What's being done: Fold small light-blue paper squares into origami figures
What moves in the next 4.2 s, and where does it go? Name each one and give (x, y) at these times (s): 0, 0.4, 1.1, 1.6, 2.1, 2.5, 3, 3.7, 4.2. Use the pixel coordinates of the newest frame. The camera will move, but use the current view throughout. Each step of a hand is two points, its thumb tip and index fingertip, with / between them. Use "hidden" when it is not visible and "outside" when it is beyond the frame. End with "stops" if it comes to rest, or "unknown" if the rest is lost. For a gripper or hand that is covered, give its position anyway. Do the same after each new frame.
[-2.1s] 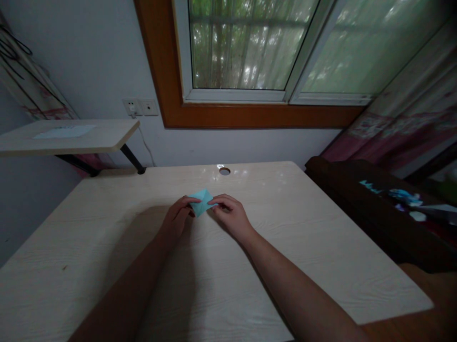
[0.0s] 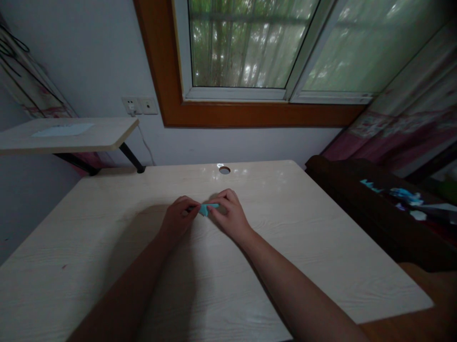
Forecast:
light-blue origami paper square: (204, 209) (204, 210) (204, 206) (209, 203) (209, 201) (209, 201) (207, 205) (205, 204) (204, 202)
left hand: (200, 207)/(201, 209) (201, 208)/(201, 210) (198, 205)/(199, 207) (195, 203)/(196, 206) (191, 200)/(193, 201) (192, 200)/(194, 197) (195, 202)/(197, 198) (193, 200)/(198, 197) (199, 205)/(199, 198)
right hand: (210, 207)/(208, 205) (211, 207)/(208, 207) (214, 200)/(212, 201) (221, 195)/(219, 200) (223, 194)/(220, 199) (222, 195)/(219, 199) (220, 196)/(216, 199) (217, 200)/(213, 202) (215, 201)/(211, 202)

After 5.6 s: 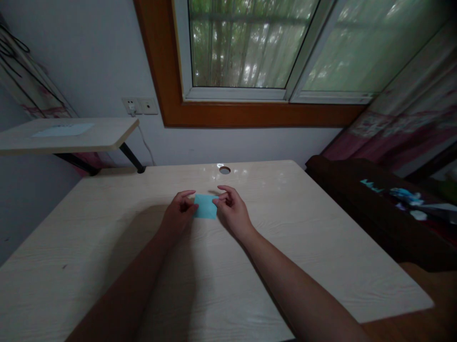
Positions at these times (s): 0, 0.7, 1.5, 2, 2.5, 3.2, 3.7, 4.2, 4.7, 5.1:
light-blue origami paper square: (206, 206) (200, 203) (198, 197) (202, 201) (202, 202) (203, 202) (203, 202) (203, 200) (202, 204) (202, 207)
left hand: (197, 205)/(195, 192) (201, 209)/(195, 190) (195, 201)/(186, 186) (200, 206)/(191, 187) (198, 206)/(199, 204) (200, 209)/(200, 200) (202, 210)/(202, 206) (203, 211)/(205, 205) (201, 209)/(200, 210) (200, 210)/(194, 202)
right hand: (216, 201)/(219, 188) (211, 204)/(215, 188) (210, 205)/(210, 197) (212, 205)/(213, 192) (212, 203)/(211, 200) (213, 207)/(209, 203) (207, 212)/(206, 205) (212, 204)/(208, 204) stops

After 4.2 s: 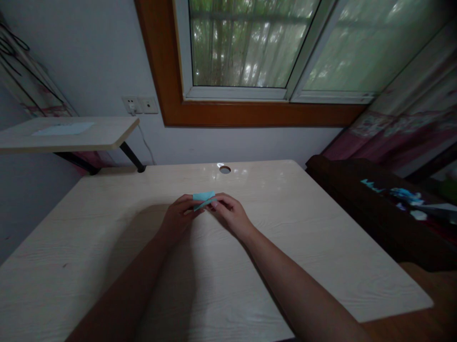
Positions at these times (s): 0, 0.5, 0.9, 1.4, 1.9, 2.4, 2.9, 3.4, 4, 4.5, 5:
light-blue origami paper square: (204, 199) (202, 204) (202, 206) (204, 207) stops
left hand: (203, 210)/(205, 204) (201, 209)/(201, 210) (201, 209)/(195, 201) (201, 210)/(203, 203) (202, 210)/(202, 203) (202, 209)/(201, 203) (201, 209)/(200, 204) (201, 209)/(200, 203) (202, 210)/(204, 204) (202, 210)/(205, 205) (201, 208)/(201, 203)

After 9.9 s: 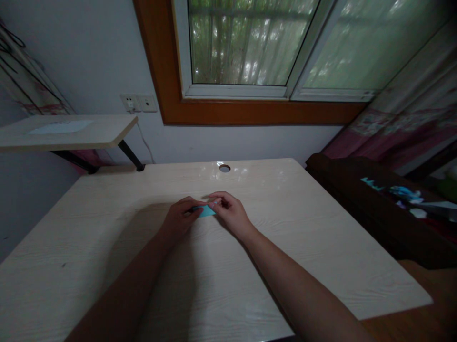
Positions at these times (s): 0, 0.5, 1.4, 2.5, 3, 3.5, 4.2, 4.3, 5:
left hand: (202, 209)/(207, 205) (202, 209)/(207, 204) (200, 207)/(205, 203) (200, 206)/(204, 201) (197, 202)/(200, 198) (199, 205)/(203, 200) (201, 207)/(205, 202) (201, 207)/(205, 203) (203, 211)/(203, 196)
right hand: (210, 204)/(209, 198) (211, 203)/(210, 197) (206, 212)/(207, 194) (207, 210)/(210, 193) (212, 203)/(218, 189) (211, 204)/(215, 190) stops

